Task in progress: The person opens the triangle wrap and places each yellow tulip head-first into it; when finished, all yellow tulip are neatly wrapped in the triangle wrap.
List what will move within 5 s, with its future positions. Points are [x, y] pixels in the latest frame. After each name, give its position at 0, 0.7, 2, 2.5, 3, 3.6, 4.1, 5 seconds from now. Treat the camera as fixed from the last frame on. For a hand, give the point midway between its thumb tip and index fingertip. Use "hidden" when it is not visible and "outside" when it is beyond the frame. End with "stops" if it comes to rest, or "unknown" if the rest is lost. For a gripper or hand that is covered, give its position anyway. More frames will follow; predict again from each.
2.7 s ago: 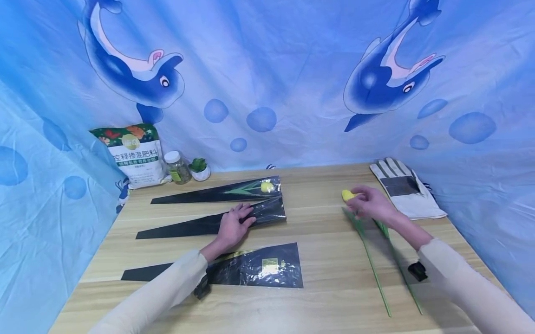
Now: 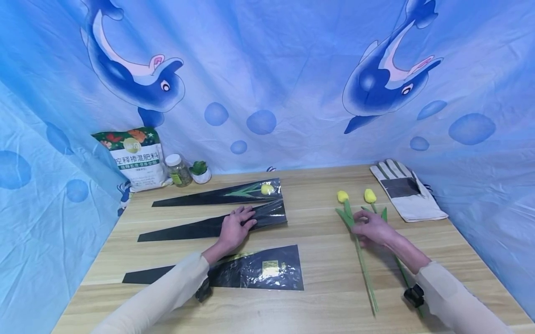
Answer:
yellow tulip with green stem: [354, 235] [349, 211] [343, 185] [330, 189] [315, 194] [308, 198] [305, 199] [289, 206]
right hand: [350, 227] [348, 202] [345, 180] [329, 186] [317, 192] [314, 194] [319, 193] [301, 200]

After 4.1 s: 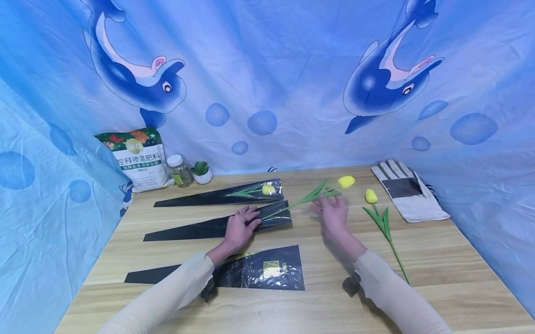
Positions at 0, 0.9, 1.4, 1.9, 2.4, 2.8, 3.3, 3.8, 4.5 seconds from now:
yellow tulip with green stem: [306, 199] [290, 206] [289, 206] [284, 208] [278, 209] [277, 211] [273, 211] [270, 211] [270, 215]
right hand: [320, 193] [302, 201] [305, 200] [302, 202] [295, 206] [299, 204] [295, 206] [292, 207] [293, 216]

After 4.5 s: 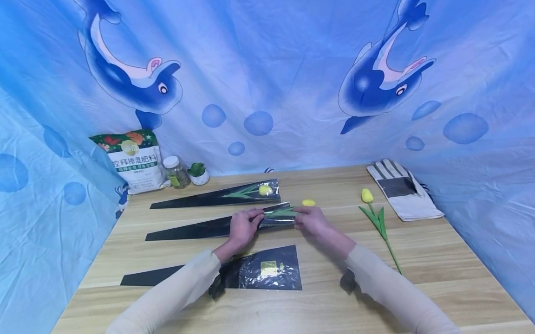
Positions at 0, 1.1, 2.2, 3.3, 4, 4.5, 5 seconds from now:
yellow tulip with green stem: [267, 215] [266, 218] [260, 222] [259, 220] [233, 223] stops
left hand: [259, 214] [259, 214] [260, 215] [262, 211] [267, 260] stops
right hand: [290, 216] [307, 210] [285, 214] [283, 212] [315, 224] [312, 234] [307, 239]

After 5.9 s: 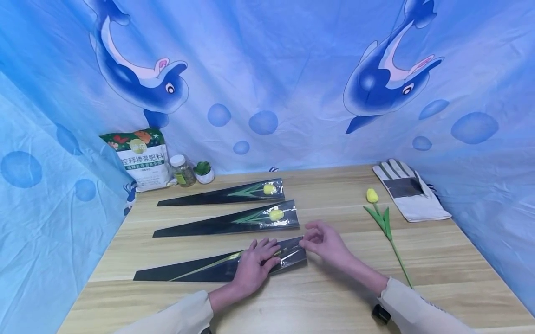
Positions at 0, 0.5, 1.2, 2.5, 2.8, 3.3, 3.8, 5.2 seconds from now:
yellow tulip with green stem: [390, 237] [390, 237] [390, 237] [390, 237] [390, 237] [387, 235] [385, 233] [373, 212]
right hand: [297, 239] [293, 239] [297, 235] [382, 214] [388, 221] [386, 223] [383, 227] [372, 204]

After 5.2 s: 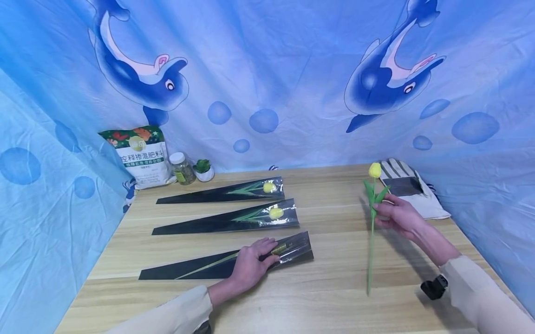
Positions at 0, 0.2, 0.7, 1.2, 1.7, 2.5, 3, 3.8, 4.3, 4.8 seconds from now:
yellow tulip with green stem: [373, 212] [372, 210] [377, 198] [372, 198] [366, 205] [357, 210] [354, 212] [384, 206] [365, 215] [347, 220]
right hand: [372, 204] [374, 198] [383, 188] [378, 191] [370, 198] [360, 205] [357, 208] [388, 204] [371, 211] [353, 215]

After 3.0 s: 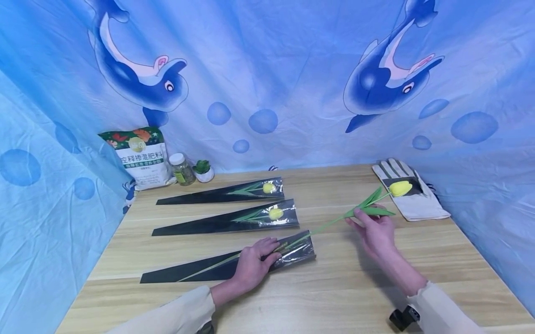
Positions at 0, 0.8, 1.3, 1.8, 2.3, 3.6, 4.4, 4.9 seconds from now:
yellow tulip with green stem: [354, 212] [384, 206] [365, 214] [346, 220] [344, 221] [332, 225] [321, 230] [313, 230]
right hand: [356, 208] [387, 203] [370, 210] [352, 215] [349, 215] [344, 221] [334, 227] [330, 228]

